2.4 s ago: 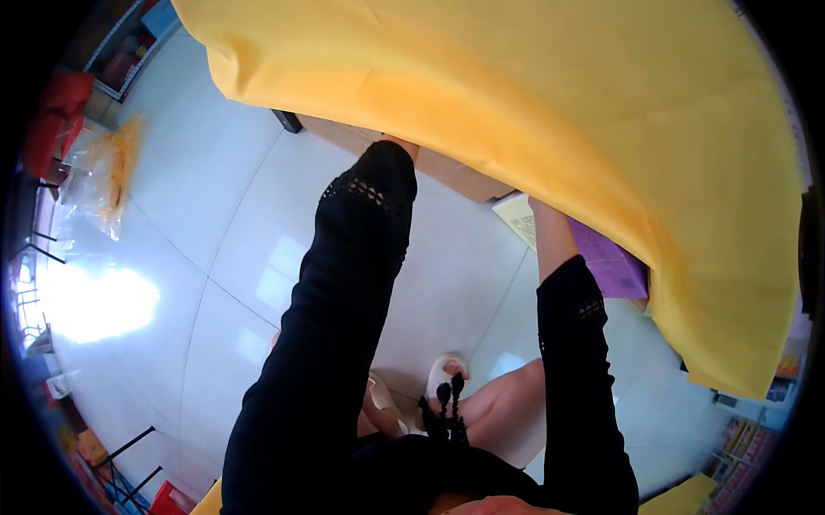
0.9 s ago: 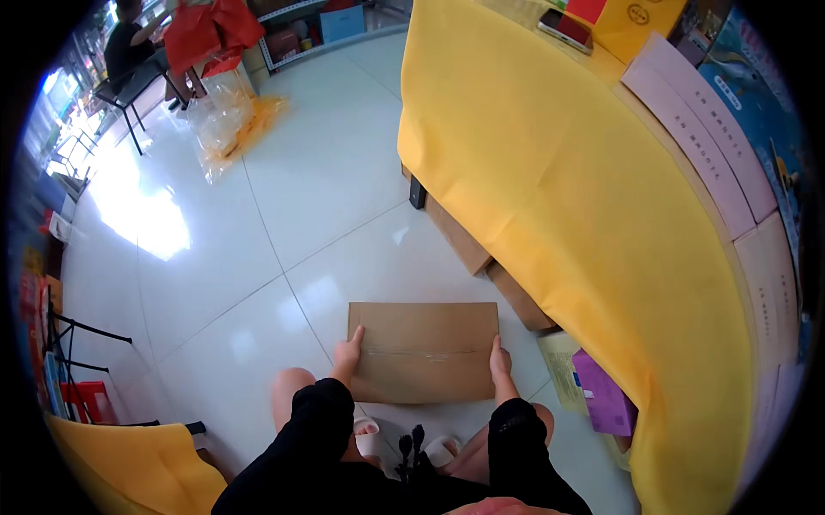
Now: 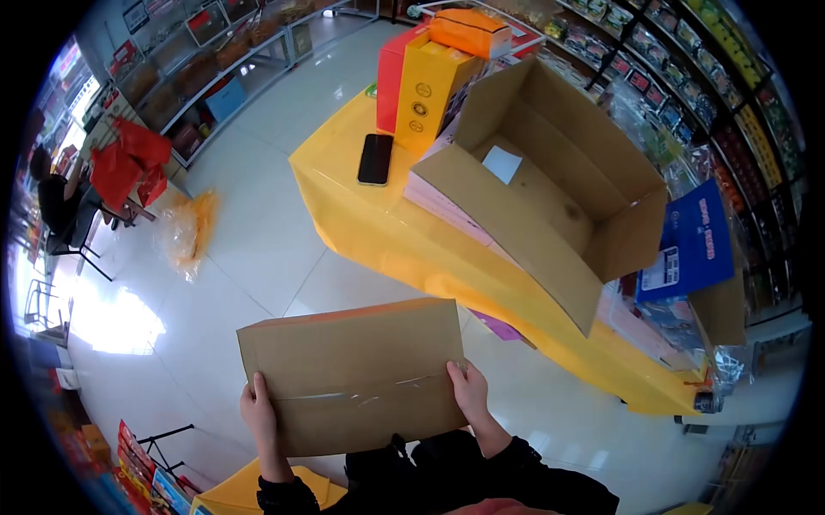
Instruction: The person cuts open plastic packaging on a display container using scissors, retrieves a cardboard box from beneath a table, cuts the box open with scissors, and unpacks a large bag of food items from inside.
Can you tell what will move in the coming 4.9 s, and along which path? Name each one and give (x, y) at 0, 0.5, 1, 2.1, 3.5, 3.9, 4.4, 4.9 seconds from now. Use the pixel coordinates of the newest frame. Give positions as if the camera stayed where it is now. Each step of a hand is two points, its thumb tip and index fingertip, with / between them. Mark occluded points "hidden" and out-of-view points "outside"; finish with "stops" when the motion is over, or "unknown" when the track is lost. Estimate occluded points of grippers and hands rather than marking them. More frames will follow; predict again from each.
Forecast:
brown taped cardboard box: (353, 380) (280, 385) (203, 247) (290, 109) (326, 99) (323, 107) (319, 108) (328, 109)
black smartphone: (375, 160) (375, 160) (375, 160) (375, 160) (375, 160) (375, 150) (381, 147) (394, 166)
left hand: (257, 370)/(268, 383) (174, 404)/(196, 410) (119, 297)/(140, 309) (306, 56)/(300, 65) (355, 44)/(361, 35) (283, 85)/(289, 88) (279, 93)/(285, 91) (286, 96)/(293, 90)
right hand: (452, 360)/(455, 352) (401, 349)/(411, 333) (274, 187)/(292, 185) (269, 162)/(280, 171) (306, 167)/(303, 175) (350, 160)/(382, 154) (363, 155)/(389, 153) (389, 169)/(410, 169)

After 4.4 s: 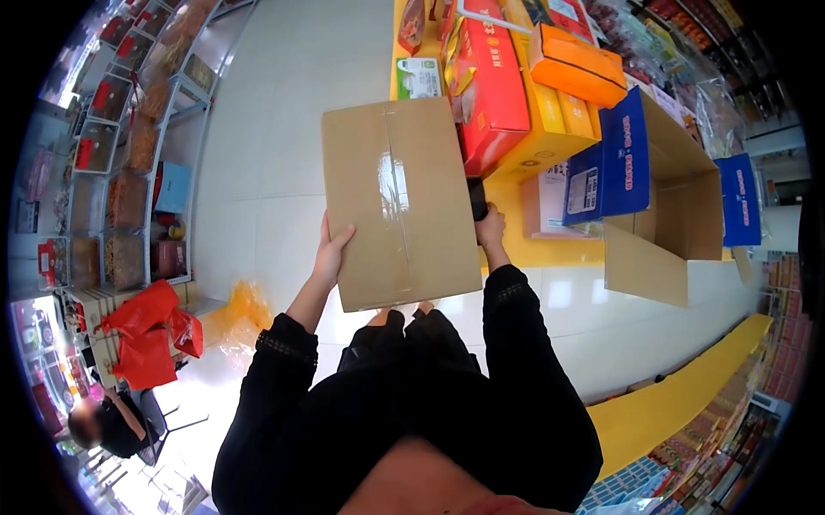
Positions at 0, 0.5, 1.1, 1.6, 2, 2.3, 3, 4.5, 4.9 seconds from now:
black smartphone: (477, 198) (507, 217) (502, 213) (504, 217) stops
left hand: (352, 228)/(336, 207) (364, 226)/(351, 203) (363, 228)/(355, 208) (365, 227)/(357, 209) (338, 239)/(341, 227) (296, 256)/(303, 248) (302, 241)/(311, 237) (65, 294)/(66, 297) (67, 304)/(69, 316)
right hand: (470, 220)/(491, 203) (508, 226)/(524, 214) (503, 222)/(520, 210) (498, 240)/(508, 228) (486, 292)/(496, 281) (439, 293)/(463, 291) (383, 270)/(385, 277) (88, 181)/(89, 182) (82, 218)/(83, 218)

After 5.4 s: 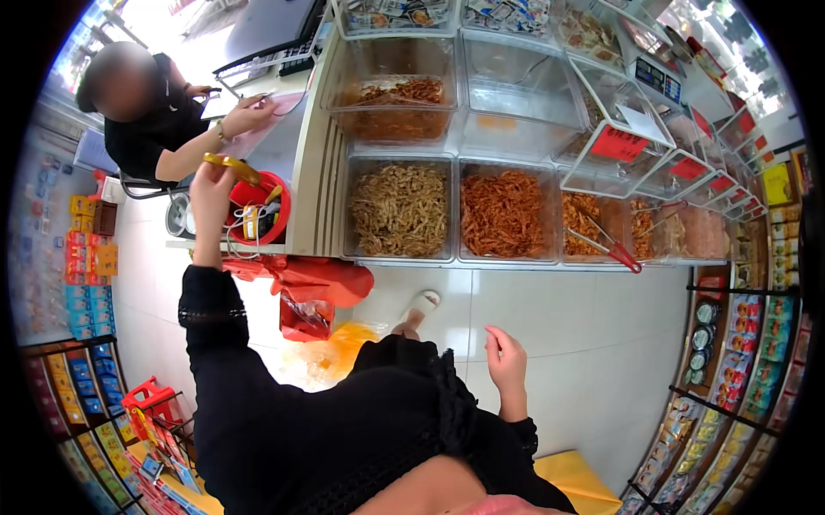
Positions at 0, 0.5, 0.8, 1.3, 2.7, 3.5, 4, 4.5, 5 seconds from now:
gold-handled scissors: (236, 169) (576, 420) outside outside outside outside outside outside outside
left hand: (232, 166)/(228, 159) (523, 421)/(551, 428) outside outside outside stops
right hand: (491, 337)/(489, 330) (528, 445)/(525, 429) outside outside outside outside outside outside outside

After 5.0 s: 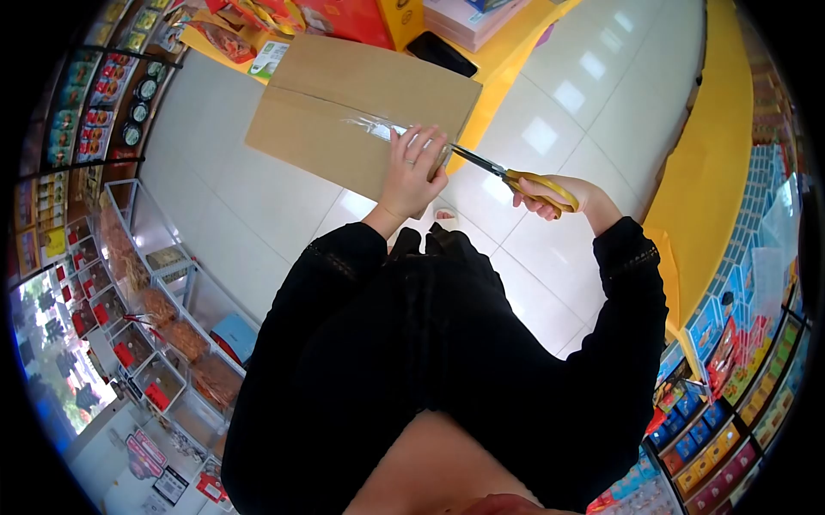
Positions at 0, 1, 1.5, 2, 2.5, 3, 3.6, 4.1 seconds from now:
brown taped cardboard box: (363, 116) (363, 116) (363, 116) (363, 116) (355, 111) (352, 131) (355, 138) (347, 140)
gold-handled scissors: (516, 179) (566, 127) (442, 58) (435, 62) (432, 60) (391, 78) (350, 102) (292, 132)
left hand: (439, 169)/(441, 137) (442, 170)/(439, 137) (440, 164)/(445, 146) (425, 170)/(434, 157) (405, 153)/(413, 132) (320, 198)/(319, 192) (347, 243)/(349, 220) (328, 253)/(339, 236)
right hand: (519, 179)/(522, 205) (555, 147)/(563, 166) (424, 66)/(424, 69) (417, 72)/(423, 72) (418, 73)/(421, 69) (393, 97)/(409, 84) (357, 123)/(378, 105) (285, 148)/(317, 126)

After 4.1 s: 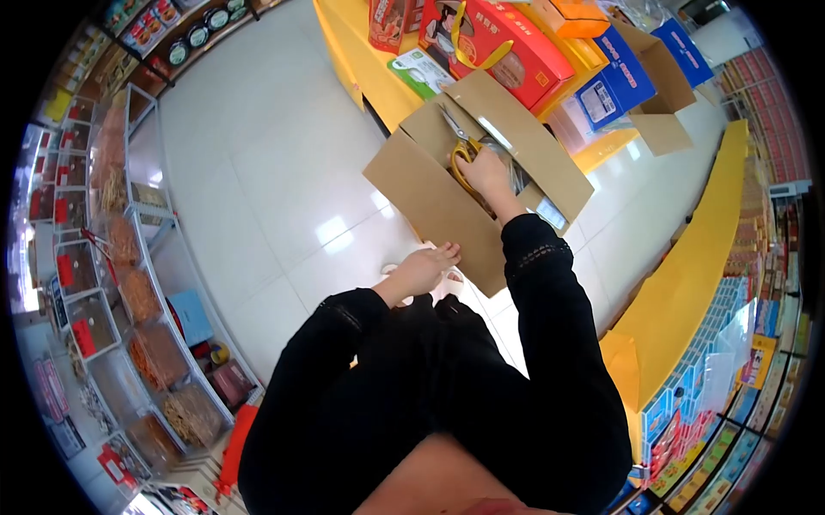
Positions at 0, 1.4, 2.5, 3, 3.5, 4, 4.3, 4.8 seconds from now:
brown taped cardboard box: (474, 178) (477, 172) (488, 169) (486, 169) (493, 170) (508, 167) (499, 173) (499, 178)
gold-handled scissors: (464, 147) (512, 144) (591, 71) (601, 69) (588, 61) stops
left hand: (438, 269)/(456, 257) (444, 261)/(449, 260) (469, 231)/(473, 226) (468, 229)/(468, 227) (480, 206)/(483, 198) (490, 214)/(490, 199) stops
right hand: (455, 156)/(481, 155) (512, 157)/(529, 150) (600, 76)/(604, 72) (606, 70)/(611, 71) (554, 145)/(559, 126) (595, 129)/(599, 131) (560, 190)/(563, 181) (529, 235)/(539, 212)

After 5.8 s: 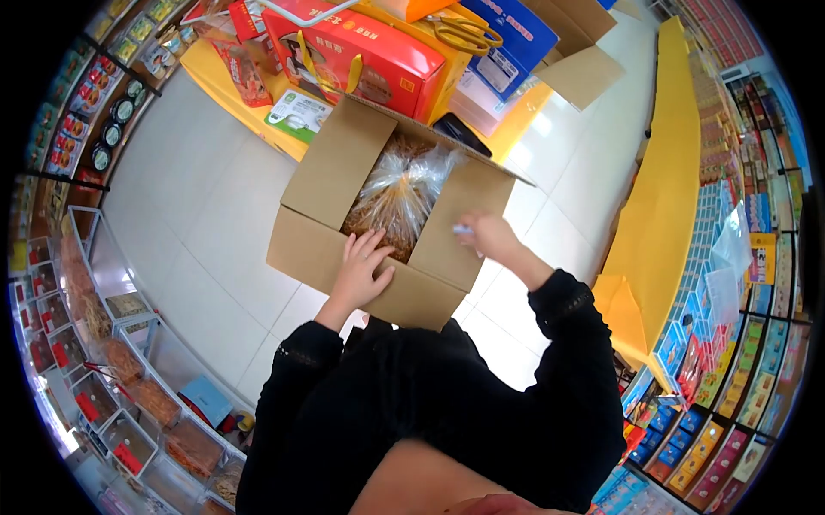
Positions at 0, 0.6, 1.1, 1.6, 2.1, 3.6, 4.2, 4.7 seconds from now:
gold-handled scissors: (459, 31) (459, 31) (459, 31) (459, 31) (456, 29) (415, 244) (418, 243) (404, 237)
left hand: (390, 268)/(390, 249) (391, 261)/(393, 244) (359, 198)/(356, 172) (284, 156)/(280, 143) (337, 235)/(329, 211) (420, 164)/(402, 165) (419, 166)/(400, 168) (419, 156)/(400, 164)
right hand: (463, 244)/(462, 229) (565, 16)/(595, 14) (414, 209)/(412, 192) (456, 216)/(462, 215) (461, 25)/(469, 15) (421, 228)/(393, 254) (420, 220)/(393, 251) (404, 216)/(384, 242)

